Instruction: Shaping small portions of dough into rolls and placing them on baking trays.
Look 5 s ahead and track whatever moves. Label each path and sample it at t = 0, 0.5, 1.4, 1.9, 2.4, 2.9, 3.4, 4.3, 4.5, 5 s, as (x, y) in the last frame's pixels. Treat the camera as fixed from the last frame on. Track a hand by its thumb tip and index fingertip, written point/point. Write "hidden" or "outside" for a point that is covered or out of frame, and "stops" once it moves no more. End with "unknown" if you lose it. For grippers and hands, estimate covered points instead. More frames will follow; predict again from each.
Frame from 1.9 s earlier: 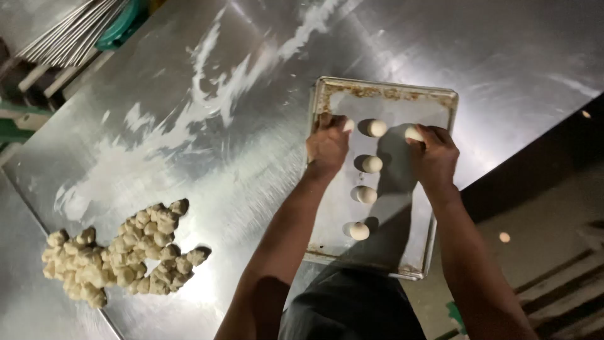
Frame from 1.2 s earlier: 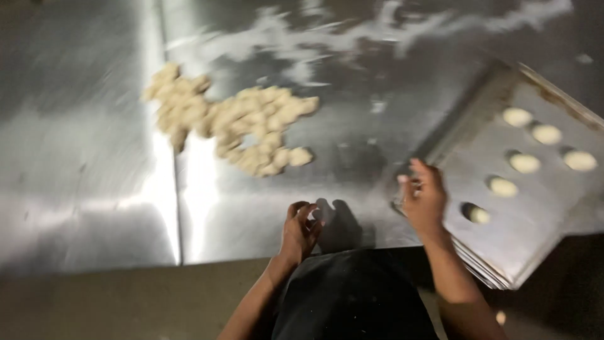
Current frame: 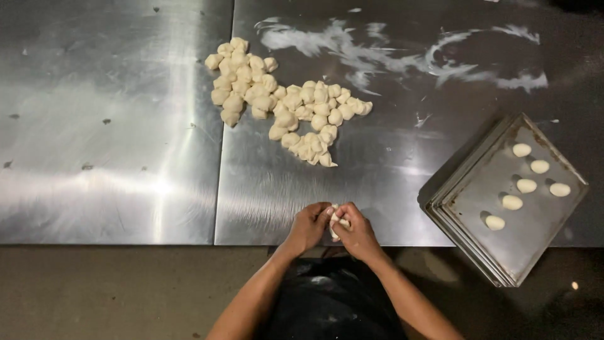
dough roll: (333, 212) (328, 205) (307, 183) (265, 210) (298, 219) (284, 180) (256, 224) (301, 182) (322, 206) (369, 206)
dough roll: (340, 225) (337, 230) (356, 182) (400, 224) (356, 203) (380, 177) (392, 231) (379, 175) (360, 186) (431, 219)
left hand: (330, 210)/(333, 209) (329, 205)/(327, 206) (321, 187)/(319, 174) (279, 210)/(280, 198) (310, 224)/(312, 210) (295, 183)/(297, 167) (268, 226)/(270, 210) (306, 182)/(308, 162) (326, 210)/(332, 186) (373, 206)/(372, 196)
right hand: (333, 223)/(338, 218) (336, 233)/(333, 216) (343, 175)/(348, 171) (391, 218)/(392, 214) (349, 202)/(349, 192) (371, 173)/(377, 168) (385, 225)/(387, 218) (376, 173)/(384, 159) (353, 181)/(364, 168) (428, 222)/(433, 212)

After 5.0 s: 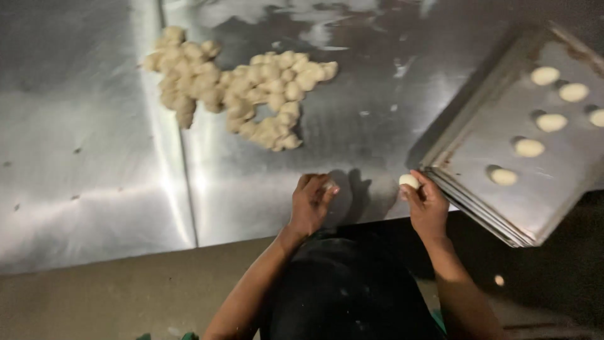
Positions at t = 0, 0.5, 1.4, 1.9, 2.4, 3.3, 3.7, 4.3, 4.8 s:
metal baking tray: (528, 137) (528, 137) (526, 147) (524, 142) (469, 131) stops
dough roll: (329, 187) (525, 130) (505, 104) stops
dough roll: (409, 181) (588, 171) (556, 142) stops
dough roll: hidden hidden hidden hidden hidden (292, 191) (235, 214) (280, 180) (240, 189)
dough roll: hidden hidden (344, 63) (344, 63) (344, 63) (345, 177) (364, 172) (321, 156) (363, 156)
left hand: (332, 187)/(329, 176) (523, 138)/(532, 119) (463, 166)/(426, 154) (453, 170)/(420, 156) (289, 193)/(281, 183) (293, 188)/(293, 185) (254, 212)/(249, 207) (299, 184)/(293, 166) (254, 186)/(249, 171)
right hand: (405, 187)/(411, 173) (583, 171)/outside (549, 197)/(537, 217) (526, 201)/(521, 200) (367, 97)/(379, 66) (350, 182)/(348, 165) (351, 173)/(354, 167) (316, 158)/(316, 147) (352, 147)/(358, 145)

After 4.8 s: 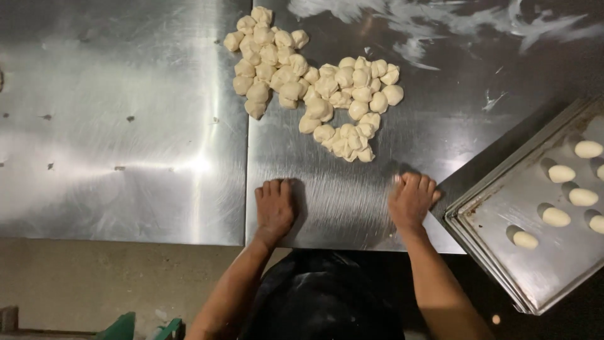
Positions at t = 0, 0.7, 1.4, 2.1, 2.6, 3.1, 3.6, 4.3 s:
dough roll: (276, 196) (276, 233) (319, 176) (301, 163) (292, 209) (326, 177) (358, 212) (588, 215)
dough roll: (408, 190) (402, 221) (380, 159) (409, 154) (398, 206) (378, 163) (425, 205) outside
left hand: (290, 197)/(288, 181) (290, 236)/(289, 220) (335, 187)/(335, 164) (312, 164)/(316, 153) (303, 213)/(308, 202) (335, 180)/(335, 150) (360, 213)/(360, 203) (569, 221)/(576, 208)
right hand: (397, 178)/(404, 177) (390, 214)/(394, 211) (375, 154)/(377, 146) (402, 147)/(410, 138) (393, 199)/(398, 191) (372, 154)/(391, 135) (418, 211)/(429, 193) outside

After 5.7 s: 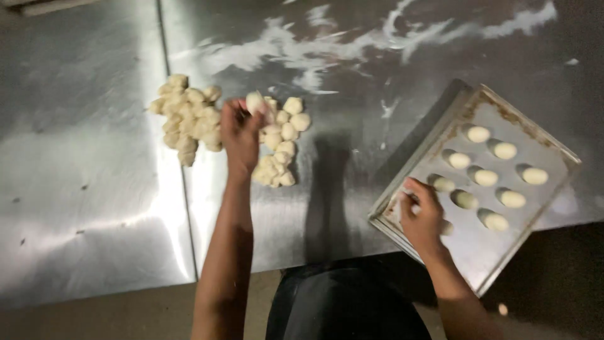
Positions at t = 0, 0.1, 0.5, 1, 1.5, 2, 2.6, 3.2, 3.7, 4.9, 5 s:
dough roll: (255, 102) (254, 159) (213, 273) (212, 256) (225, 218) (218, 272) (253, 241) (228, 211) (219, 259) (234, 232) (248, 242)
dough roll: (293, 105) (293, 105) (276, 112) (321, 214) (313, 201) (333, 262) (296, 214) (309, 198) (334, 238) (301, 206) (296, 212)
left hand: (260, 111)/(251, 108) (254, 166)/(243, 151) (214, 273)/(215, 267) (224, 262)/(229, 251) (243, 214)/(238, 208) (229, 272)/(230, 263) (264, 244)/(265, 229) (240, 211)/(239, 197) (228, 260)/(233, 247) (239, 229)/(240, 209) (255, 243)/(256, 220)
right hand: (401, 194)/(407, 180) (352, 169)/(354, 155) (269, 118)/(278, 109) (310, 218)/(316, 213) (291, 198)/(298, 194) (315, 257)/(318, 251) (287, 213)/(283, 204) (299, 194)/(301, 185) (325, 234)/(326, 226) (294, 195)/(299, 181) (287, 203)/(297, 189)

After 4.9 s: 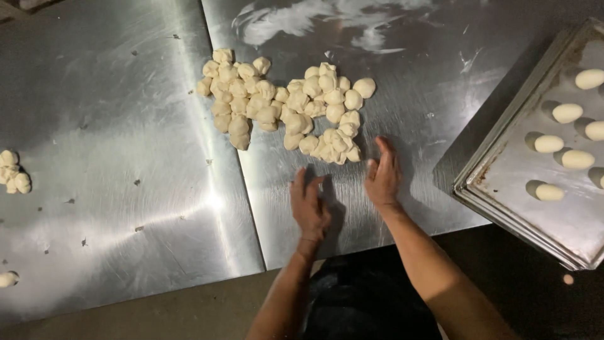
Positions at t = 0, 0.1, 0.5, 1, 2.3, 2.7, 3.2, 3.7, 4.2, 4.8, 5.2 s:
dough roll: (313, 203) (331, 212) (348, 229) (562, 180) (555, 158) (565, 150) stops
dough roll: (379, 168) (372, 175) (431, 205) outside outside outside stops
left hand: (318, 199)/(319, 177) (338, 212)/(337, 187) (340, 234)/(344, 218) (528, 186)/(533, 169) (519, 175)/(519, 163) (575, 113)/(576, 64) (582, 106)/(582, 63) (562, 157)/(563, 109) (564, 168)/(560, 121) (590, 209)/(586, 149) (480, 160)/(465, 159)
right hand: (372, 156)/(379, 140) (363, 166)/(373, 150) (419, 213)/(424, 197) (603, 218)/outside (578, 212)/(598, 209) outside (603, 121)/outside (591, 165)/outside (575, 187)/outside (568, 81)/outside outside

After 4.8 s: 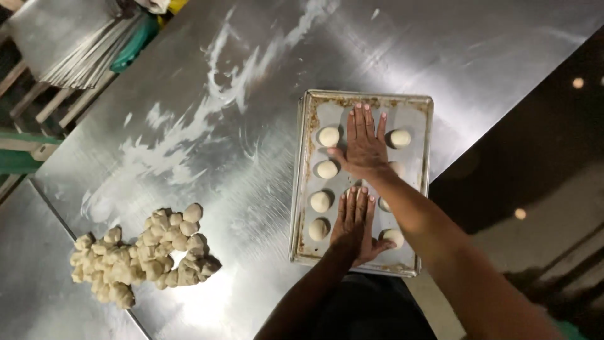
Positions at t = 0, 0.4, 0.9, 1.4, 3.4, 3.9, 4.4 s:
metal baking tray: (362, 182) (362, 182) (369, 189) (371, 196) hidden hidden hidden
left hand: (396, 246)/(369, 195) (304, 236)/(293, 240) (298, 241)/(291, 246) (298, 241)/(303, 216) (405, 313)/(411, 300) (369, 305)/(373, 295) (273, 292)/(279, 286)
right hand: (332, 144)/(353, 111) (419, 221)/(429, 210) (415, 263)/(428, 261) (435, 272)/(423, 247) unknown

